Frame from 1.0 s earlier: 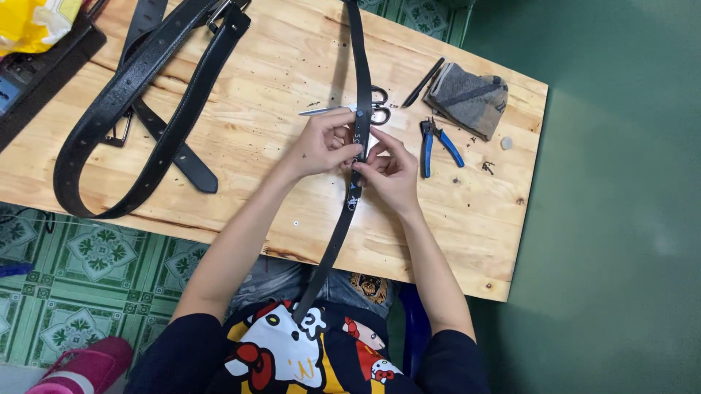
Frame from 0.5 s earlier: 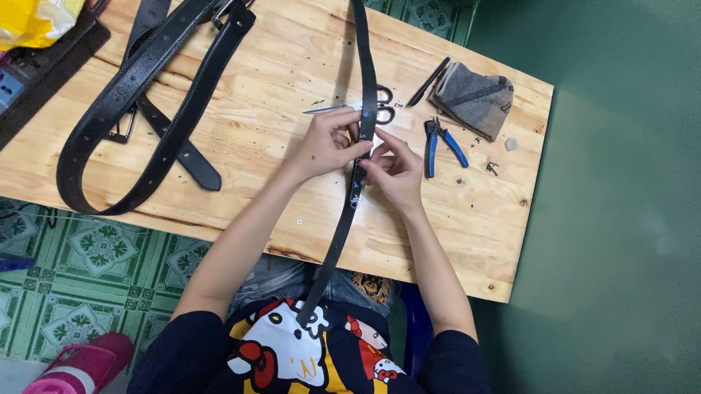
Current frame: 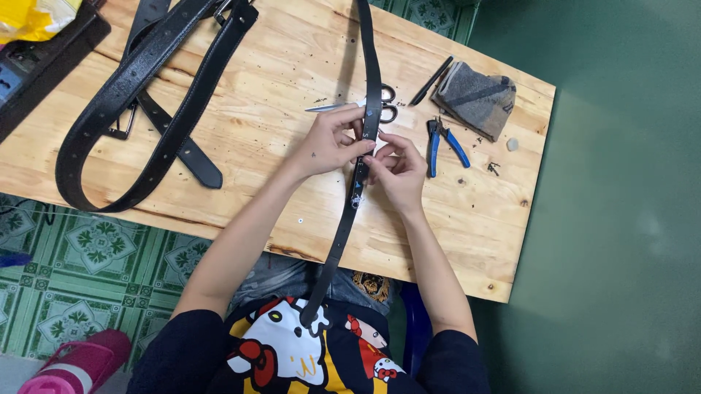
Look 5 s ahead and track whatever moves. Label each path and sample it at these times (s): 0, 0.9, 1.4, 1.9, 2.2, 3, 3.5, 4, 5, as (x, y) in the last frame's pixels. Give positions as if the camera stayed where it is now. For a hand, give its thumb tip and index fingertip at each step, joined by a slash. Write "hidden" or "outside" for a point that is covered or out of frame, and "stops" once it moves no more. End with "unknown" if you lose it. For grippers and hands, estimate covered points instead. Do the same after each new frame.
narrow black leather strap with charms: (366, 155) (364, 154) (364, 153) (364, 154) (364, 154) (361, 154) (361, 153) (353, 151) (352, 149)
black pen: (432, 81) (432, 81) (432, 81) (432, 81) (432, 81) (432, 81) (432, 81) (432, 81) (432, 120)
left hand: (372, 144)/(379, 113) (371, 141)/(376, 104) (369, 136)/(376, 106) (370, 136)/(377, 111) (370, 136)/(377, 113) (370, 129)/(372, 123) (371, 128)/(365, 127) (363, 123)/(362, 122) (359, 123)/(362, 108)
right hand: (366, 159)/(381, 132) (360, 163)/(372, 141) (358, 161)/(370, 143) (357, 163)/(369, 145) (356, 162)/(368, 145) (354, 163)/(365, 145) (354, 163)/(365, 145) (422, 103)/(429, 97) (432, 130)/(432, 116)

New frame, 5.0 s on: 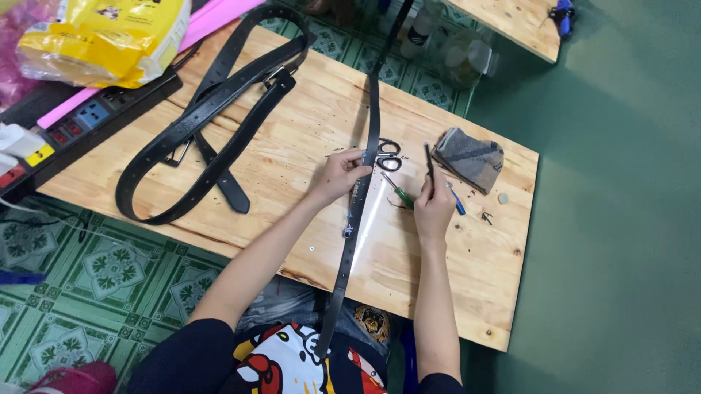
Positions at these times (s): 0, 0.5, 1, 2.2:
narrow black leather strap with charms: (363, 190) (365, 187) (369, 193) (379, 205)
black pen: (430, 169) (443, 172) (451, 176) (416, 204)
left hand: (370, 169)/(373, 157) (373, 168)/(375, 157) (375, 175)/(377, 161) (389, 187)/(392, 180)
right hand: (431, 177)/(431, 166) (439, 176)/(442, 167) (448, 176)/(448, 168) (398, 181)/(404, 182)

